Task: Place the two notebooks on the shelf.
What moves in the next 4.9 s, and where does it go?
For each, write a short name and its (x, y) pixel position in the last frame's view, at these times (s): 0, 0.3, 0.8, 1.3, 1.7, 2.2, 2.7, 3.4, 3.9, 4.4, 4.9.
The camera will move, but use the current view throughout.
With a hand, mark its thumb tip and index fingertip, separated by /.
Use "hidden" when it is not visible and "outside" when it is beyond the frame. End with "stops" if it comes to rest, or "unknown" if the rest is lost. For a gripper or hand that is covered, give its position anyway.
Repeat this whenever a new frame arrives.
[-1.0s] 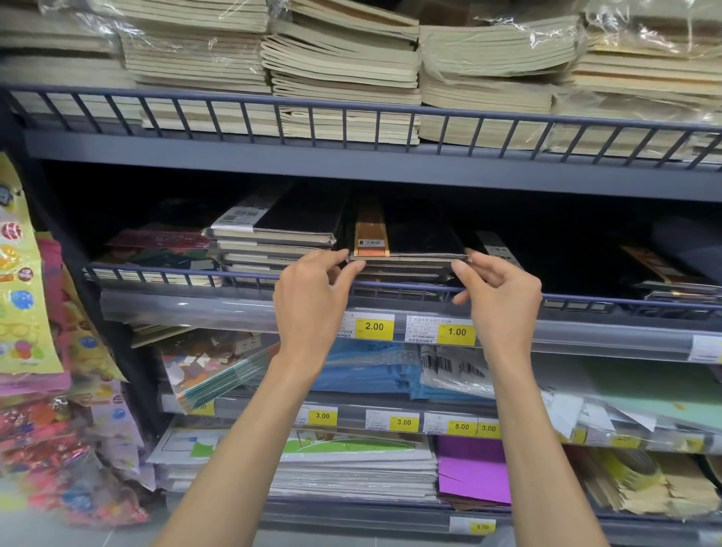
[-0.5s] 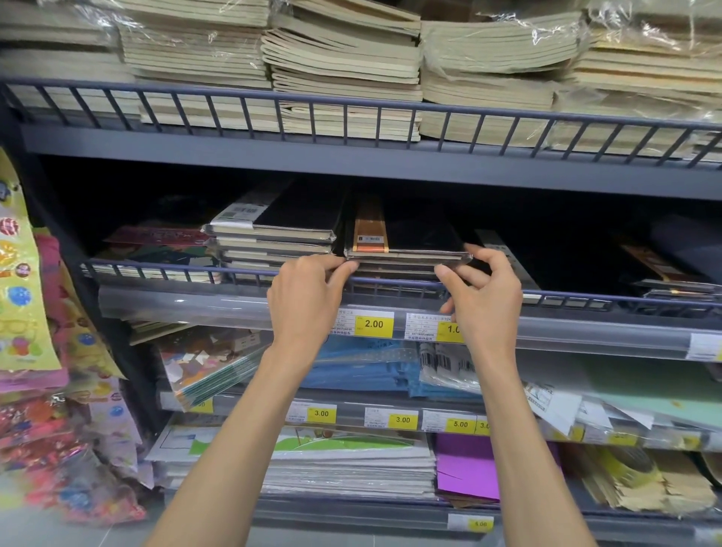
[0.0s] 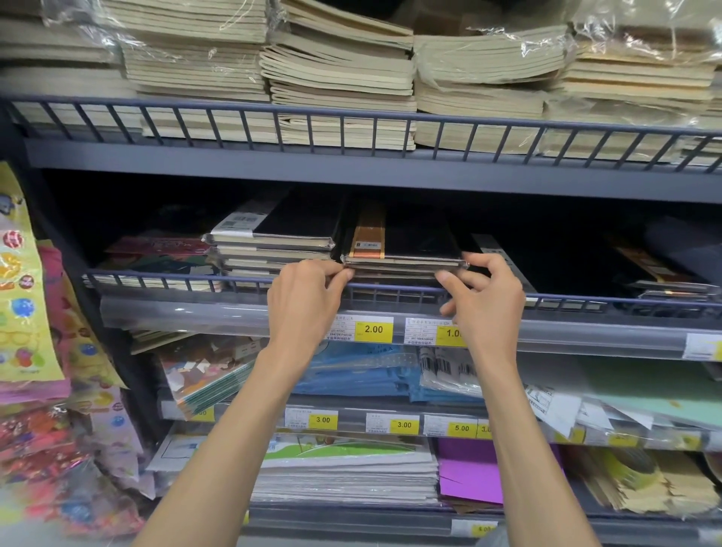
left hand: (350, 265)/(348, 272) (351, 267)/(347, 274) (345, 265)/(342, 274) (347, 266)/(345, 271) (355, 265)/(344, 262) (344, 262)/(342, 262) (265, 259)/(262, 244) (218, 245)/(204, 229) (209, 236)/(209, 233) (226, 254)/(215, 251) (224, 255)/(216, 256)
right hand: (444, 270)/(461, 257) (445, 270)/(461, 257) (439, 275)/(461, 253) (445, 274)/(457, 260) (451, 267)/(458, 258) (449, 268)/(461, 255) (399, 265)/(414, 241) (312, 245)/(328, 226) (318, 250)/(330, 233) (315, 265)/(330, 232) (324, 265)/(337, 239)

